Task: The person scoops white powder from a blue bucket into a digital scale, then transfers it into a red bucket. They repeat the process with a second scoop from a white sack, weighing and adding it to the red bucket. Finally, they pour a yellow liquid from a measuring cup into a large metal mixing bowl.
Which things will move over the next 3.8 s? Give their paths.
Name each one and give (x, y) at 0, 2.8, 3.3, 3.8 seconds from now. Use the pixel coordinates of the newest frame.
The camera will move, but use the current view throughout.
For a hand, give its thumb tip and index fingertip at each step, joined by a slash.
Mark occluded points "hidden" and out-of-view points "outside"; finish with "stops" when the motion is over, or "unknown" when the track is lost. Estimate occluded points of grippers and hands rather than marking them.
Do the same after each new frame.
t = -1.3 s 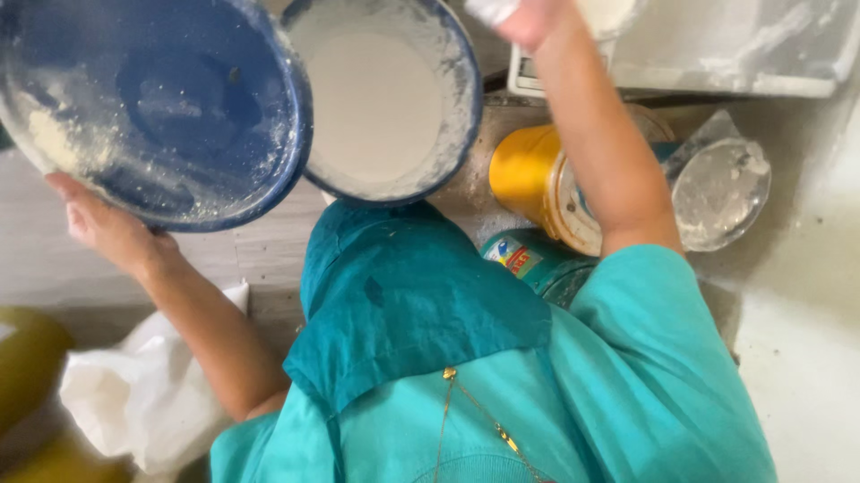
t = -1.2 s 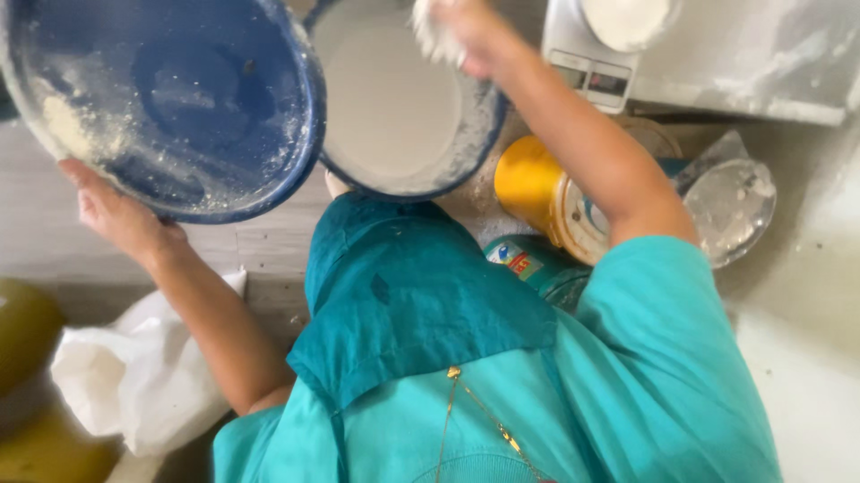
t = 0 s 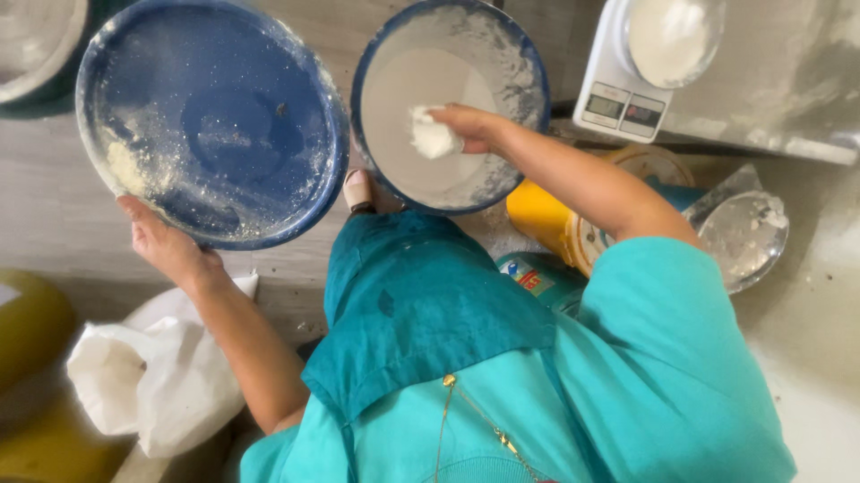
blue bucket lid: (211, 123) (199, 109) stops

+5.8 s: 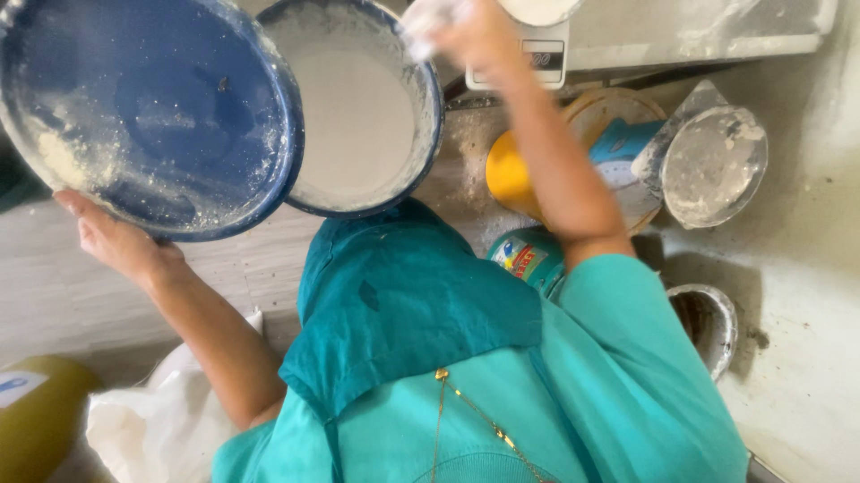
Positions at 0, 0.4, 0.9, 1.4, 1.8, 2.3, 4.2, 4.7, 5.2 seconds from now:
blue bucket lid: (148, 111) (150, 113) (158, 110) (180, 112) (173, 124) (173, 117) (165, 86) (162, 85) (154, 90)
left hand: (62, 197)/(92, 190) (62, 198)/(81, 193) (64, 197)/(95, 195) (81, 191)/(106, 171) (85, 205)/(108, 192) (76, 204)/(107, 178) (53, 162)/(103, 173) (46, 159)/(87, 161) (46, 169)/(95, 163)
right hand: (414, 33)/(402, 10) (349, 114)/(345, 106) (344, 95)/(349, 100) (371, 92)/(366, 91) (370, 118)/(352, 112) (355, 146)/(354, 130) unknown

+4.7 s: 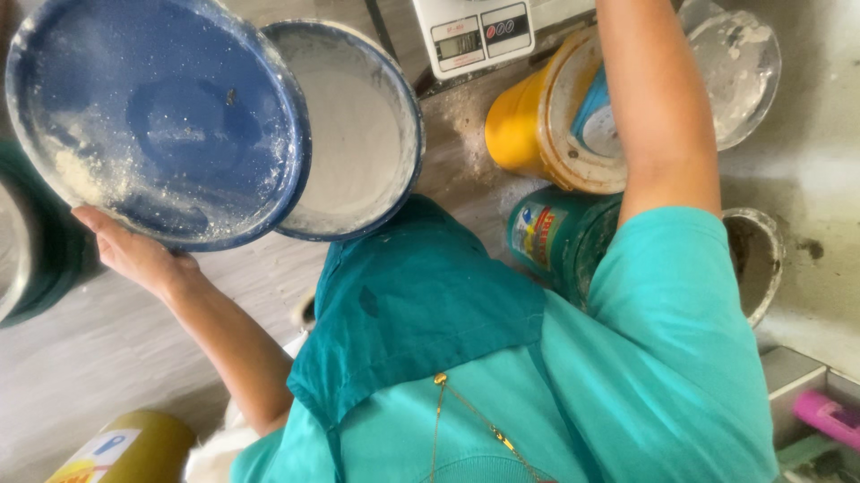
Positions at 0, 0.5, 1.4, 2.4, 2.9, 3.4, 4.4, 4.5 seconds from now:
blue bucket lid: (159, 121) (153, 127) (255, 124) (329, 102) stops
small metal weighing bowl: outside outside outside hidden hidden outside (682, 98) (707, 162)
left hand: (73, 212)/(110, 209) (76, 221)/(118, 209) (161, 176)/(192, 179) (234, 132)/(218, 117) (215, 129)/(164, 105) (192, 160)/(143, 145) (305, 38)/(293, 1) (308, 23)/outside

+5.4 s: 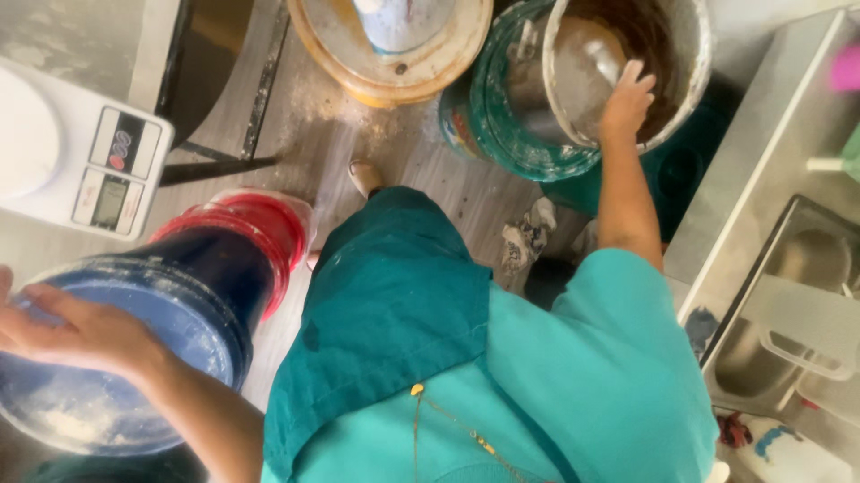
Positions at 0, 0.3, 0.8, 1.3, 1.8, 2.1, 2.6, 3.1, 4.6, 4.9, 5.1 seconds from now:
blue bucket lid: (107, 360) (107, 360) (107, 360) (107, 360) (107, 360) (107, 360) (107, 360) (77, 383) (286, 172) (264, 176) (203, 216)
blue bucket of white powder: (215, 275) (215, 275) (215, 275) (215, 275) (215, 275) (215, 275) (215, 275) (164, 330) (338, 175) (329, 168) (300, 191)
small metal weighing bowl: (586, 78) (572, 88) (584, 96) outside outside outside outside hidden hidden hidden hidden
left hand: (30, 292)/outside (41, 301)/(11, 287) (34, 271)/(9, 258) (10, 215)/outside outside/(4, 215) outside (73, 466)/(80, 452) (41, 429)/(81, 414) (293, 183)/(291, 191) (294, 185)/(277, 198) (274, 265)/(276, 263)
right hand: (624, 82)/(636, 62) (592, 86)/(604, 69) (600, 77)/(608, 42) outside outside outside (41, 159)/(61, 155) (179, 296)/(178, 258) (352, 154)/(356, 144) (343, 156)/(348, 134) (317, 197)/(317, 177)

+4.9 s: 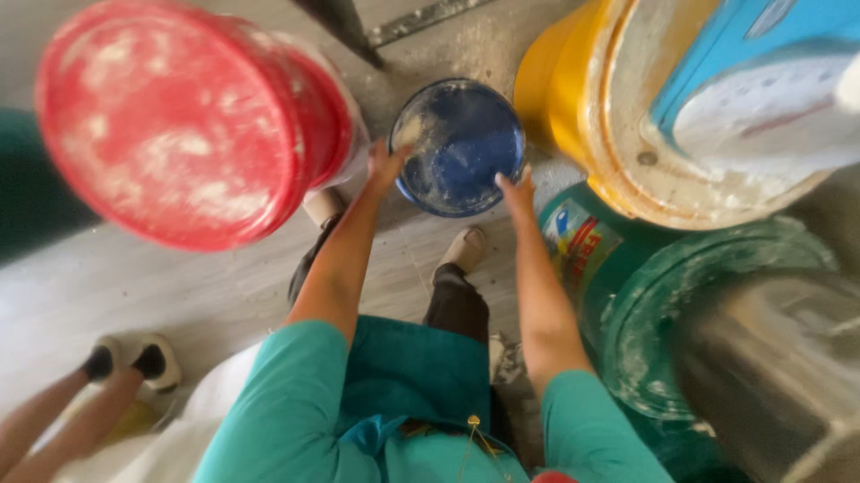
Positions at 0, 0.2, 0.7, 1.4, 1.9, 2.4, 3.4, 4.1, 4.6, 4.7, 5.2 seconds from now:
blue bucket lid: (457, 146) (360, 152) stops
blue bucket of white powder: (457, 157) (411, 148) stops
red bucket with flour-dusted lid: (175, 125) (175, 125) (192, 134) (317, 199) (488, 179) (490, 182) (526, 164) stops
red bucket with plastic liner: (339, 121) (339, 121) (339, 121) (339, 121) (339, 121) (339, 121) (296, 118) (258, 189) (174, 442) (264, 441) (618, 244)
clean red bucket lid: hidden hidden hidden (231, 113) (231, 113) (231, 113) (258, 123) (208, 206) outside outside (686, 432)
left hand: (416, 143)/(381, 130) (308, 201)/(310, 199) (37, 131)/(100, 135) (153, 185)/(210, 194) (380, 150)/(390, 160) (361, 153)/(368, 151) (204, 120)/(227, 127) (142, 255)/(174, 267) outside outside (299, 445)/(391, 428)
right hand: (494, 173)/(520, 157) (435, 192)/(454, 168) (285, 183)/(299, 161) (427, 249)/(434, 222) (557, 240)/(564, 213) (559, 246)/(582, 223) (303, 164)/(318, 151) (317, 220)/(324, 187) outside outside (810, 477)/(850, 384)

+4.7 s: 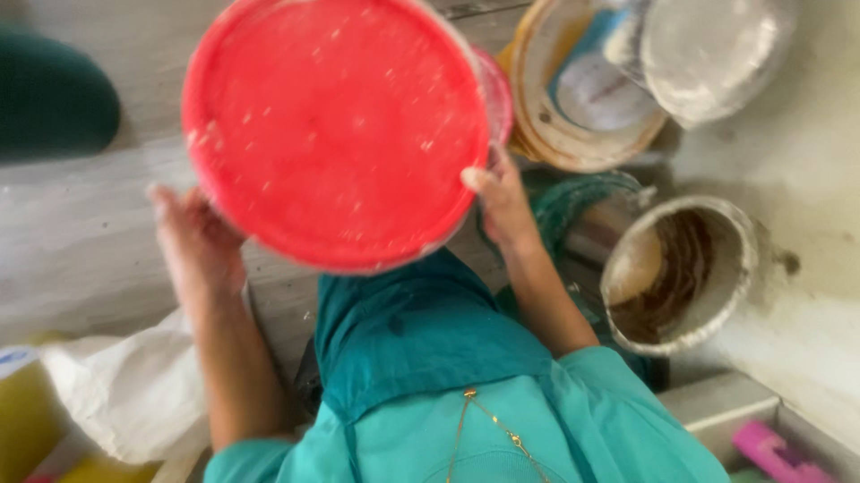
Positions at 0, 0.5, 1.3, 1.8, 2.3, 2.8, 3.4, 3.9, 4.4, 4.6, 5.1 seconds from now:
red bucket with plastic liner: (344, 131) (508, 109) (491, 113) (490, 104) (482, 150) (491, 98) (491, 98) (491, 98) (502, 99) (498, 106) (499, 108)
clean red bucket lid: (336, 123) (508, 98) (497, 102) (502, 96) (575, 32) outside outside stops
left hand: (149, 193)/(228, 202) (382, 83)/(405, 120) (388, 77)/(393, 57) (410, 69)/(402, 49) (485, 0)/outside (338, 153)/(325, 139) (341, 161)/(330, 149) (376, 93)/(365, 65) (417, 96)/(391, 43) (413, 88)/(397, 50) (410, 89)/(394, 46)
right hand: (468, 174)/(466, 135) (569, 175)/(584, 142) (578, 157)/(599, 148) (577, 151)/(590, 143) (707, 74)/(714, 48) outside outside (532, 59)/(526, 51) (448, 94)/(445, 82) (421, 87)/(419, 69) (404, 105)/(396, 90)

